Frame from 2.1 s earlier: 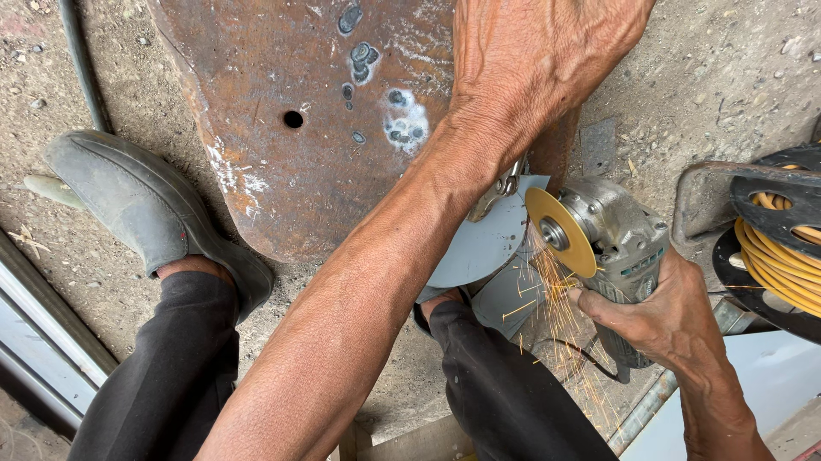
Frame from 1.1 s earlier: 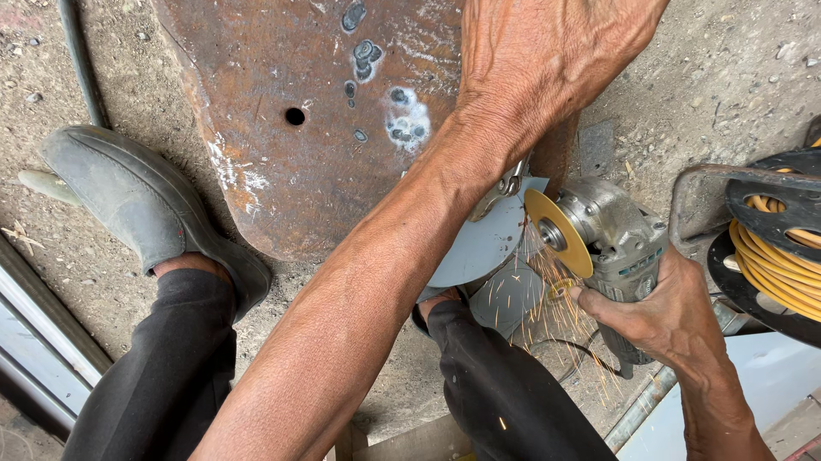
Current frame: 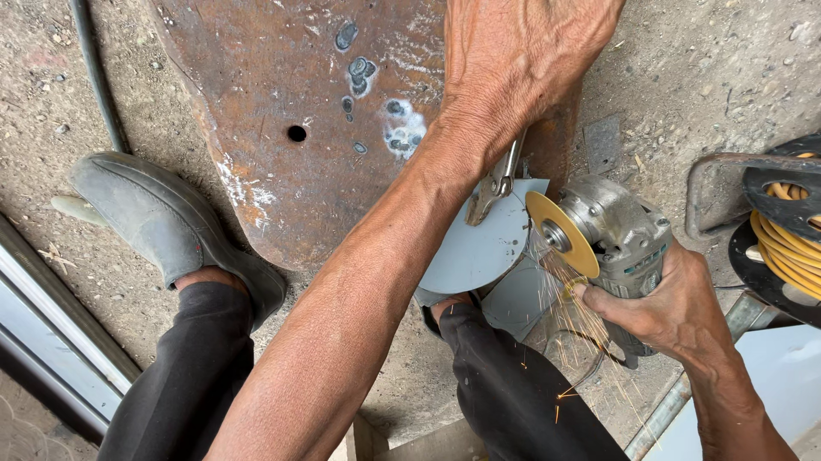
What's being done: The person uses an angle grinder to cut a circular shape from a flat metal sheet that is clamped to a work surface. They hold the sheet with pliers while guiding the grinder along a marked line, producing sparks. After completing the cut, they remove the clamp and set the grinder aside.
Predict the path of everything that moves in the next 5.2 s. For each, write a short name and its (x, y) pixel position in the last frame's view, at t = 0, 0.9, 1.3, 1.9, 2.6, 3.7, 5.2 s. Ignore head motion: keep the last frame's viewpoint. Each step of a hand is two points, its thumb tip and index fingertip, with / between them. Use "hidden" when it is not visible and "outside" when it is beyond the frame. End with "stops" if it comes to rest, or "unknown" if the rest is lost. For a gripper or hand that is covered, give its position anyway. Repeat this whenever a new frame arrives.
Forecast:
steel locking pliers: (503, 173) (506, 170) (507, 170) (508, 173) (509, 182) (509, 191) (513, 177)
left hand: (595, 3)/(547, 0) outside outside outside/(553, 3) (633, 18)/(572, 11) (628, 23)/(557, 34) outside/(548, 20)
right hand: (584, 296)/(598, 250) (590, 296)/(609, 241) (588, 295)/(611, 239) (594, 297)/(613, 249) (591, 305)/(614, 256) (584, 306)/(615, 253) (592, 302)/(619, 251)

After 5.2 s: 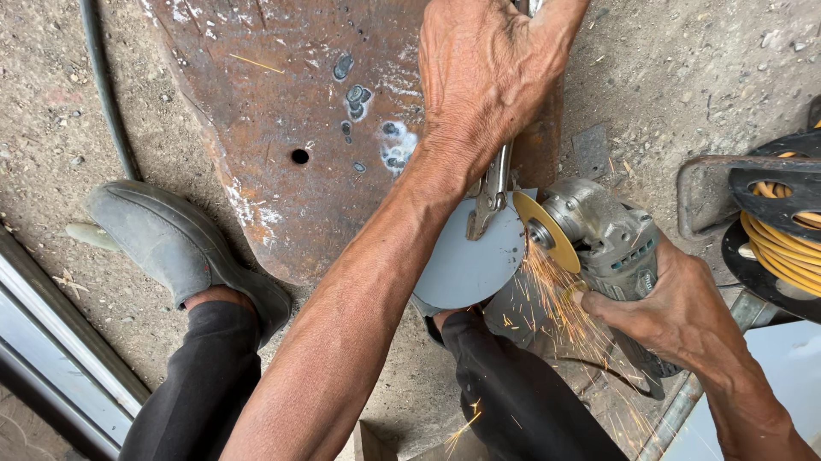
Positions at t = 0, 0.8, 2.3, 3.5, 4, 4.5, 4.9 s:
angle grinder with yellow disc: (613, 256) (629, 255) (674, 273) (621, 265) (620, 265) (625, 263) (626, 261)
steel locking pliers: (495, 177) (492, 179) (507, 202) (522, 208) (517, 195) stops
rounded gray metal sheet: (471, 255) (469, 255) (493, 256) stops
left hand: outside/(521, 23) (572, 6)/(519, 29) (581, 1)/(532, 12) (613, 28)/(568, 46) (607, 13)/(540, 25) (614, 0)/(541, 11) (607, 4)/(543, 9)
right hand: (584, 301)/(608, 250) (598, 306)/(616, 256) (630, 316)/(649, 283) (593, 312)/(618, 257) (592, 308)/(624, 253) (593, 308)/(628, 248) (593, 306)/(628, 244)

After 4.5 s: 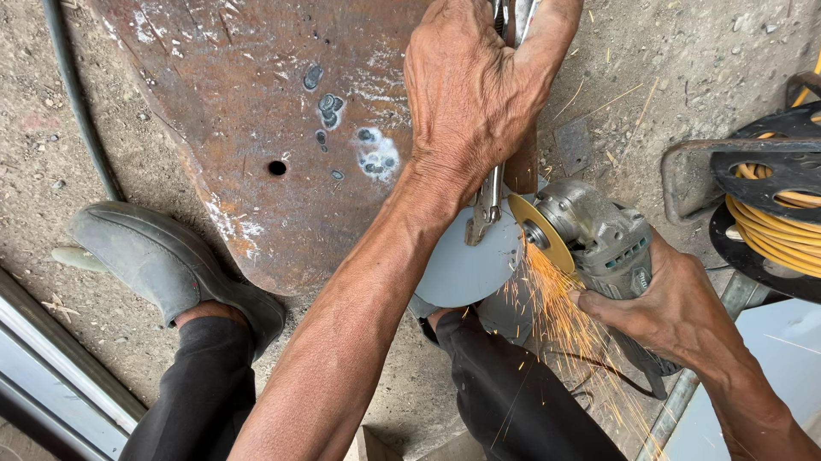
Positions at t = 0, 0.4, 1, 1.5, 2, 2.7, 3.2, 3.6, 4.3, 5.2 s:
angle grinder with yellow disc: (607, 255) (607, 253) (604, 251) (615, 274) (612, 268) (615, 271) (616, 273) (617, 281) (617, 264) (600, 301)
steel locking pliers: (490, 192) (490, 193) (481, 185) (475, 199) (481, 190) (481, 182) (467, 189) (463, 194) (466, 194) (450, 197)
rounded gray metal sheet: (470, 257) (469, 258) (465, 253) (463, 258) (461, 255) (469, 250) (477, 246) (484, 243) (480, 247) (504, 233)
left hand: (568, 8)/(504, 19) (564, 11)/(506, 16) outside/(489, 16) (564, 9)/(531, 35) (555, 20)/(533, 45) (520, 23)/(509, 44) (466, 20)/(440, 46) (431, 33)/(401, 16) (458, 27)/(425, 14) (359, 94)/(322, 80)
right hand: (578, 301)/(610, 240) (578, 299)/(609, 236) (577, 302)/(602, 246) (587, 319)/(597, 275) (579, 312)/(594, 267) (588, 312)/(617, 256) (590, 313)/(619, 258) (587, 320)/(616, 270) (596, 304)/(634, 258) (575, 330)/(599, 306)

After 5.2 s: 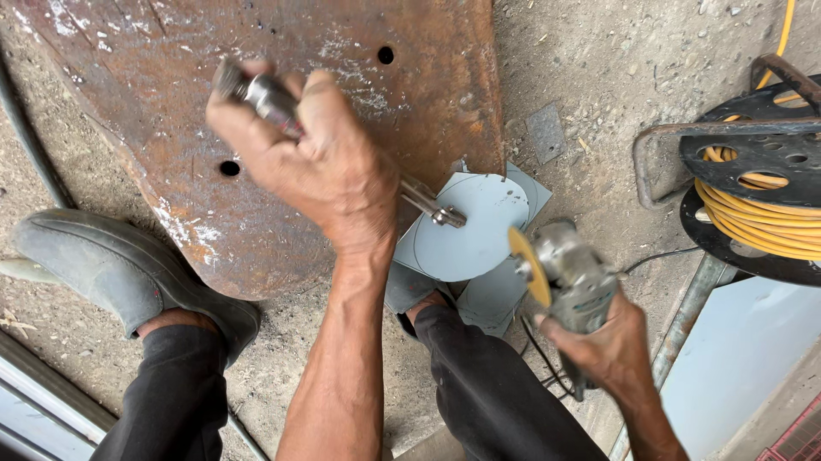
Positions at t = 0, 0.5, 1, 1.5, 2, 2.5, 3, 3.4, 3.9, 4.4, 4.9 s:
angle grinder with yellow disc: (572, 288) (604, 266) (602, 285) (580, 251) (578, 240) (578, 235) (582, 233) (582, 230) stops
steel locking pliers: (410, 192) (386, 191) (420, 180) (442, 172) (467, 186) (462, 184) (462, 181) (464, 178) (465, 174) (463, 169) (466, 165)
rounded gray metal sheet: (467, 228) (472, 228) (440, 246) (435, 241) (450, 238) stops
left hand: (307, 87)/(266, 73) (282, 109)/(248, 94) (403, 0)/outside (486, 16)/outside (528, 20)/(526, 0) (522, 13)/outside (523, 8)/outside (523, 4)/outside (519, 0)/outside outside outside
right hand: (549, 318)/(572, 293) (578, 296)/(616, 262) (575, 318)/(596, 284) (556, 298)/(560, 258) (549, 289)/(556, 247) (549, 283)/(556, 243) (548, 281)/(555, 246) (549, 280)/(556, 244) (550, 278)/(558, 240) (549, 277)/(558, 242) (546, 275)/(559, 235)

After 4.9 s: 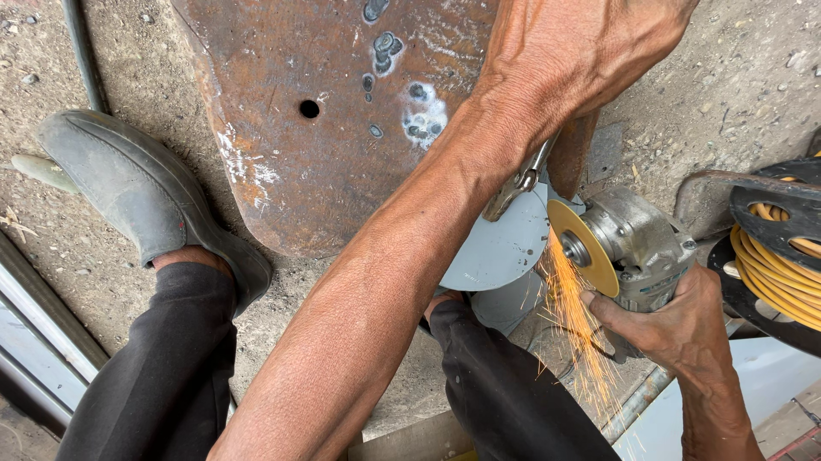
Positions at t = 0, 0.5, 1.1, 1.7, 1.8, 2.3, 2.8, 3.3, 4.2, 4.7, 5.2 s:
angle grinder with yellow disc: (634, 259) (635, 266) (636, 256) (629, 262) (629, 262) (629, 254) (626, 260) (624, 257) (620, 251) stops
left hand: (641, 6)/outside outside outside outside outside outside outside outside outside outside outside

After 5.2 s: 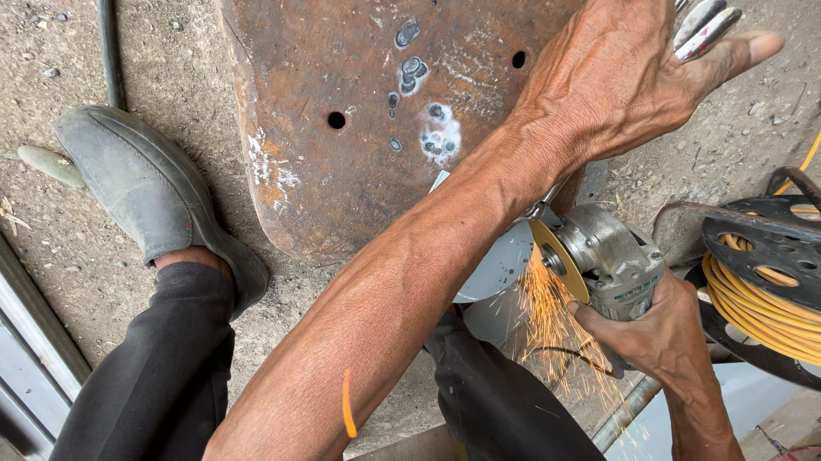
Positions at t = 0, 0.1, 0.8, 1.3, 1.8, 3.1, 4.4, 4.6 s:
angle grinder with yellow disc: (608, 269) (609, 269) (606, 271) (602, 275) (600, 273) (595, 271) stops
rounded gray metal sheet: (496, 262) (497, 262) (494, 264) (485, 263) (486, 266) (485, 265) (480, 269) (479, 269)
right hand: (576, 310)/(599, 275) (577, 310)/(599, 273) (577, 313)/(602, 266) (576, 313)/(602, 261) (570, 314)/(600, 263) (564, 310)/(591, 259) stops

